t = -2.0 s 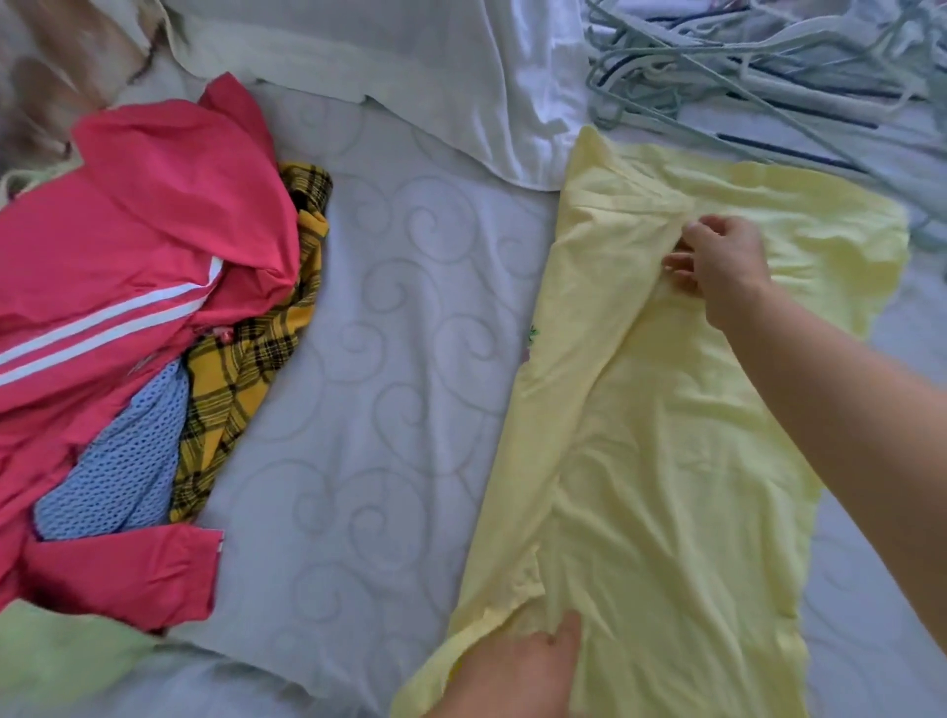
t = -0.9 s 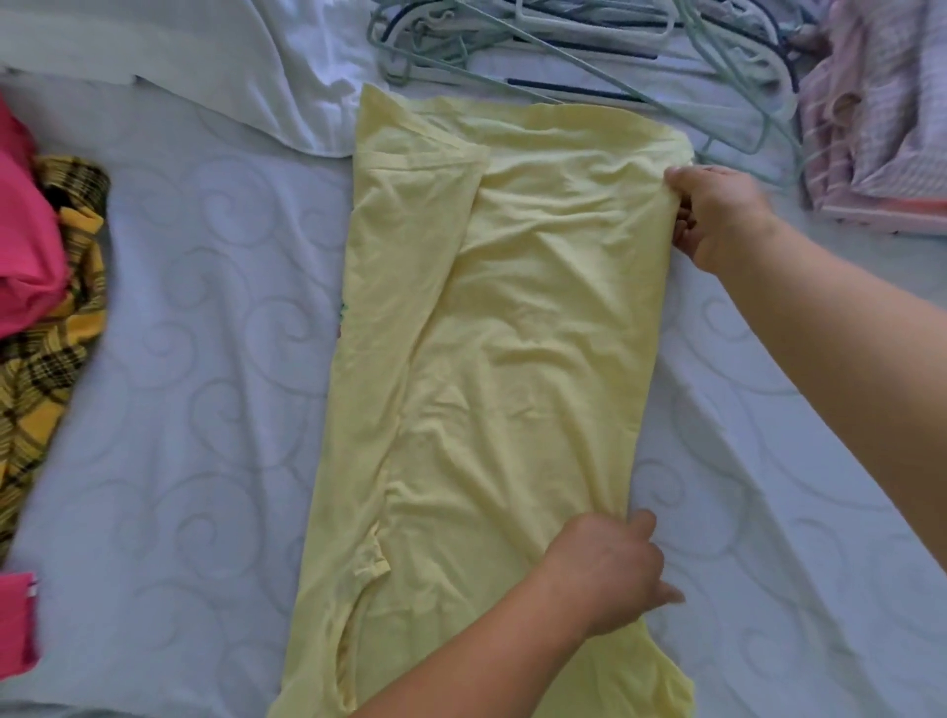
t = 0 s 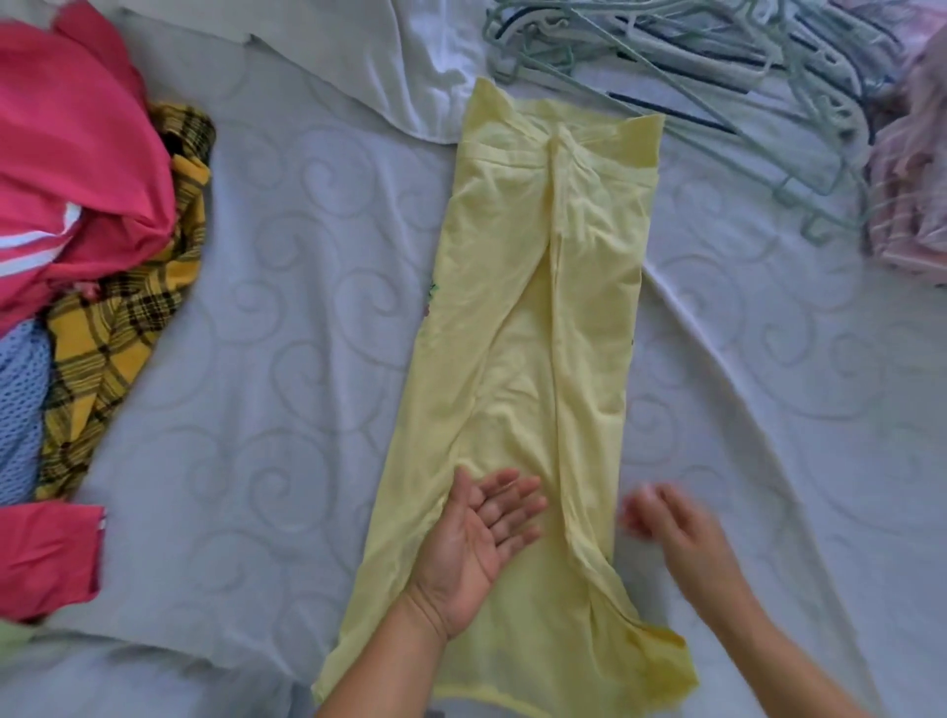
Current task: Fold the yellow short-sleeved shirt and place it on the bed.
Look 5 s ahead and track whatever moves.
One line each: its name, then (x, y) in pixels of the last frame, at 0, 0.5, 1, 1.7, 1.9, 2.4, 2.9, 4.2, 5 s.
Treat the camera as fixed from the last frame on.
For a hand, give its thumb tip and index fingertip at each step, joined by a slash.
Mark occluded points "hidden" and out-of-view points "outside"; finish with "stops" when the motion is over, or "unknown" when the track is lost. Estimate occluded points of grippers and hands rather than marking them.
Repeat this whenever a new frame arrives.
yellow short-sleeved shirt: (518, 407) (517, 411) (517, 406) (509, 438) (511, 447) (528, 366) (520, 346) outside outside
left hand: (476, 455)/(524, 474) (392, 574)/(386, 582) (446, 230)/(460, 242) (396, 365)/(448, 339) (406, 458)/(392, 433) (365, 290)/(441, 346) (457, 372)/(424, 378) outside outside
right hand: (619, 489)/(624, 522) (555, 614)/(582, 609) (627, 210)/(631, 225) (609, 409)/(580, 354) (604, 510)/(612, 472) (628, 366)/(594, 391) (580, 398)/(608, 405) outside outside

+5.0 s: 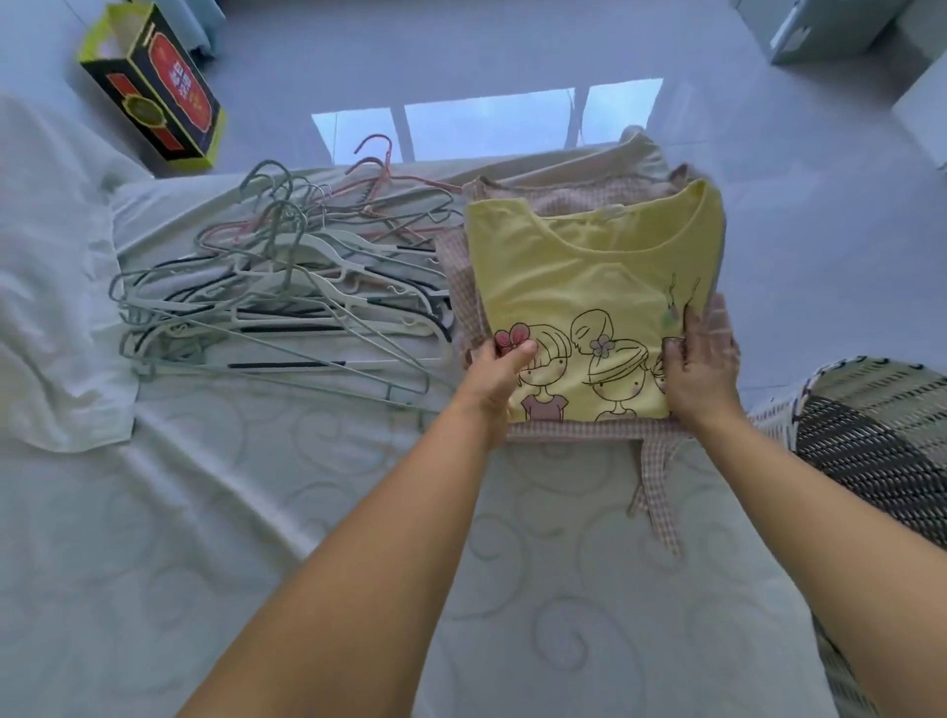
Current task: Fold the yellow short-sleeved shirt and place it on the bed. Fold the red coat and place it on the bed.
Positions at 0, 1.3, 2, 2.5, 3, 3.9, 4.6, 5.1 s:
yellow short-sleeved shirt: (592, 314) hidden hidden (629, 293) stops
red hooded coat with white stripes: outside outside outside hidden hidden hidden outside (96, 667)
left hand: (539, 343)/(503, 339) outside outside unknown
right hand: (667, 337)/(686, 303) outside outside unknown

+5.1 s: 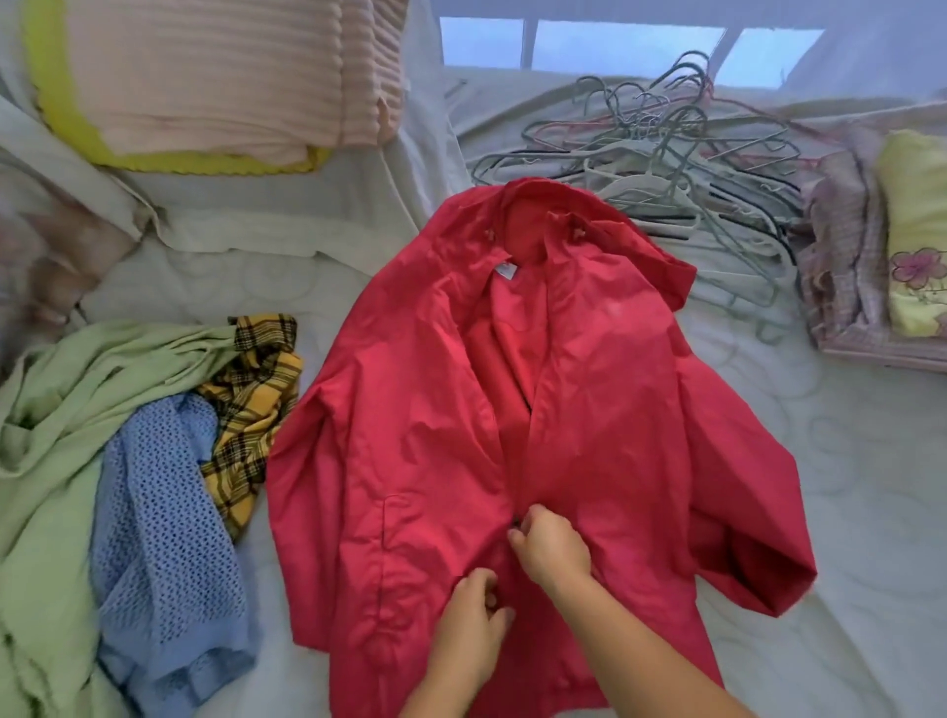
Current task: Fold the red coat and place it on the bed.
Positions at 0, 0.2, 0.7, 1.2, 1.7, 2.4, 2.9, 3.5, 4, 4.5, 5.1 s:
red hooded coat with white stripes: (525, 474) (518, 473) (523, 486) (521, 494) (525, 490) (531, 484) (566, 491) (543, 620) hidden hidden (885, 545)
left hand: (515, 609)/(511, 585) (524, 563)/(509, 542) (527, 605)/(507, 576) (531, 648)/(498, 646) (515, 446)/(504, 444) (446, 342)/(424, 343) (454, 359)/(433, 362) (434, 347)/(454, 337) unknown
right hand: (509, 531)/(522, 538) (512, 547)/(521, 553) (506, 552)/(514, 565) (524, 401)/(523, 407) (508, 360)/(505, 377) (626, 343)/(634, 343) (794, 476)/(828, 500) outside unknown

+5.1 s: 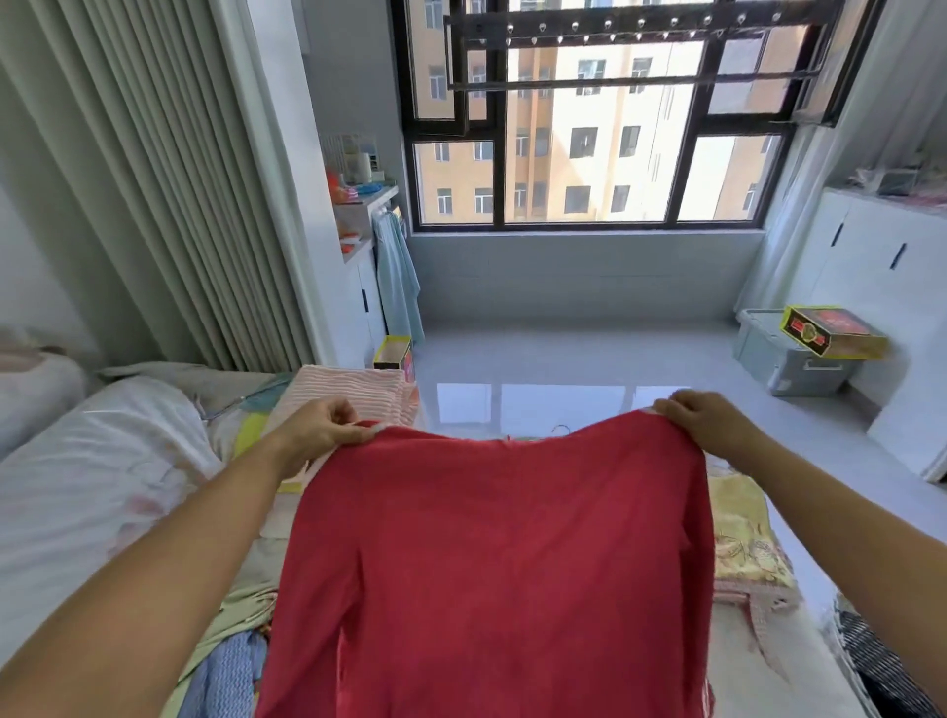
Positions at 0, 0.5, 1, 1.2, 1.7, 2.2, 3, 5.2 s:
red hooded coat with white stripes: (511, 577) (518, 434) (517, 706) (515, 713) (510, 694) (511, 695) (509, 689) (555, 691)
left hand: (385, 441)/(352, 426) (358, 412)/(347, 417) outside outside outside/(456, 715) outside outside unknown
right hand: (652, 399)/(664, 423) (663, 414)/(680, 436) outside outside outside outside (492, 678)/(493, 666) (517, 549)/(523, 536)

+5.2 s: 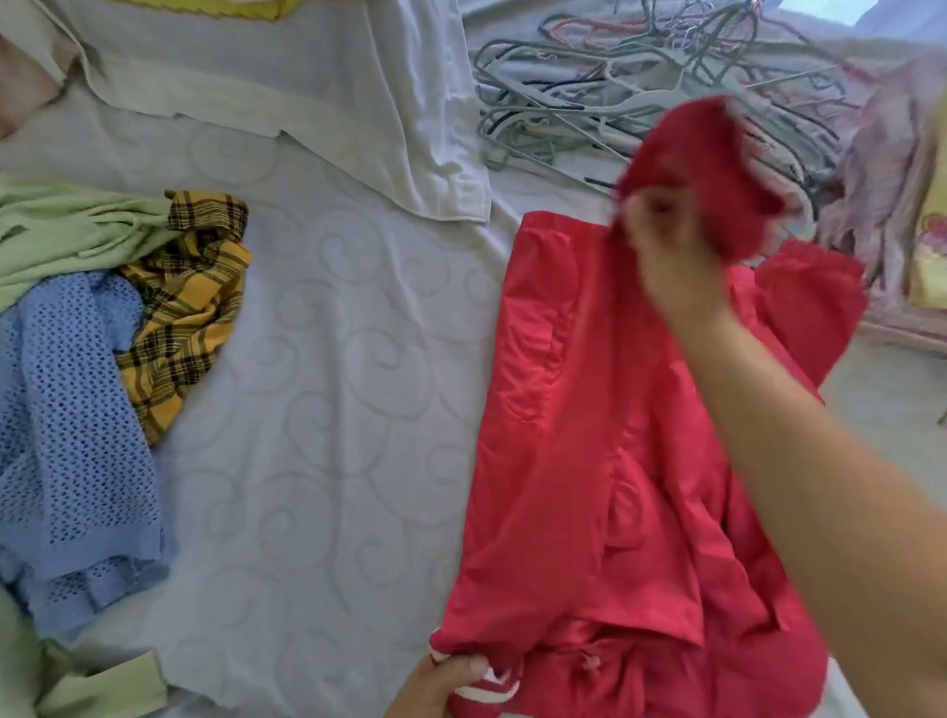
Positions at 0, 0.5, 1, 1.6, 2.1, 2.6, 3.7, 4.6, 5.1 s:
red hooded coat with white stripes: (644, 466) (634, 466) (636, 443) (668, 452) (757, 489) (605, 474) (595, 448) (577, 436) (582, 420)
right hand: (636, 214)/(653, 188) (562, 284)/(572, 243) (554, 299)/(565, 260) (783, 497)/(858, 507) outside/(852, 576) (615, 578)/(532, 612) (734, 524)/(695, 521) (602, 282)/(621, 290) (681, 264)/(704, 255)

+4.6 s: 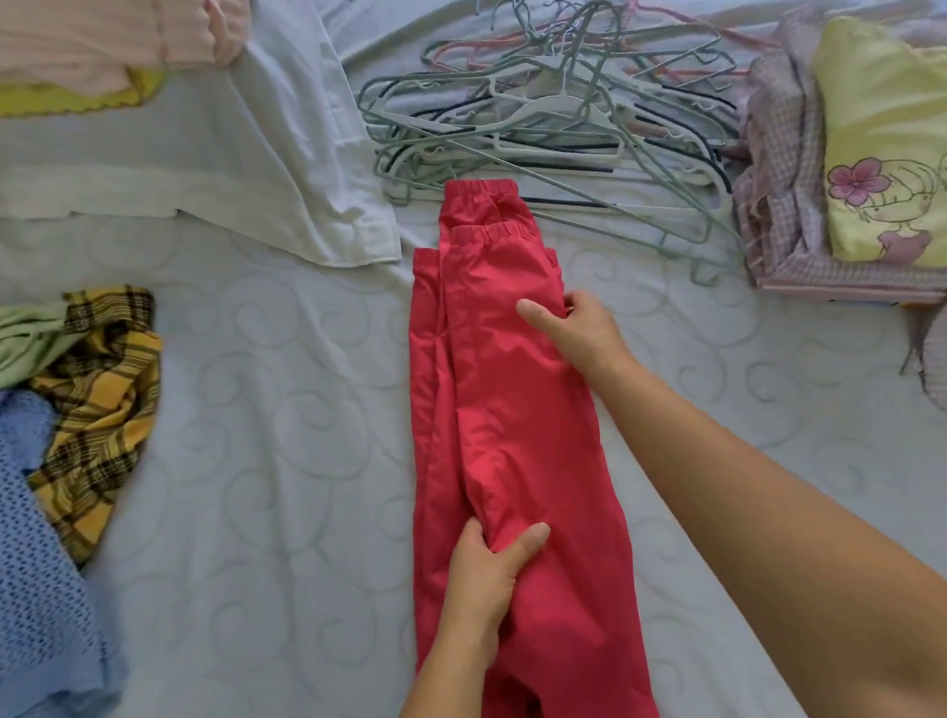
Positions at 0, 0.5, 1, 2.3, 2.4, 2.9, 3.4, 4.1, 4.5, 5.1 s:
red hooded coat with white stripes: (518, 466) (518, 450) (519, 456) (525, 471) (519, 452) (518, 440) (521, 460) (526, 313) (520, 303) (517, 310)
left hand: (557, 534)/(522, 514) (554, 498)/(487, 459) (586, 546)/(553, 483) (526, 445)/(519, 389) (512, 449)/(504, 394) (460, 236)/(416, 230) (470, 621)/(462, 596) (448, 298)/(429, 308) (412, 237)/(426, 253) (431, 194)/(426, 181)
right hand: (518, 300)/(546, 302) (595, 266)/(619, 251) (491, 348)/(492, 301) (536, 386)/(536, 343) (531, 390)/(530, 348) (559, 240)/(559, 258) (587, 580)/(608, 536) (603, 278)/(595, 314) (585, 262)/(588, 252) (603, 249)/(587, 249)

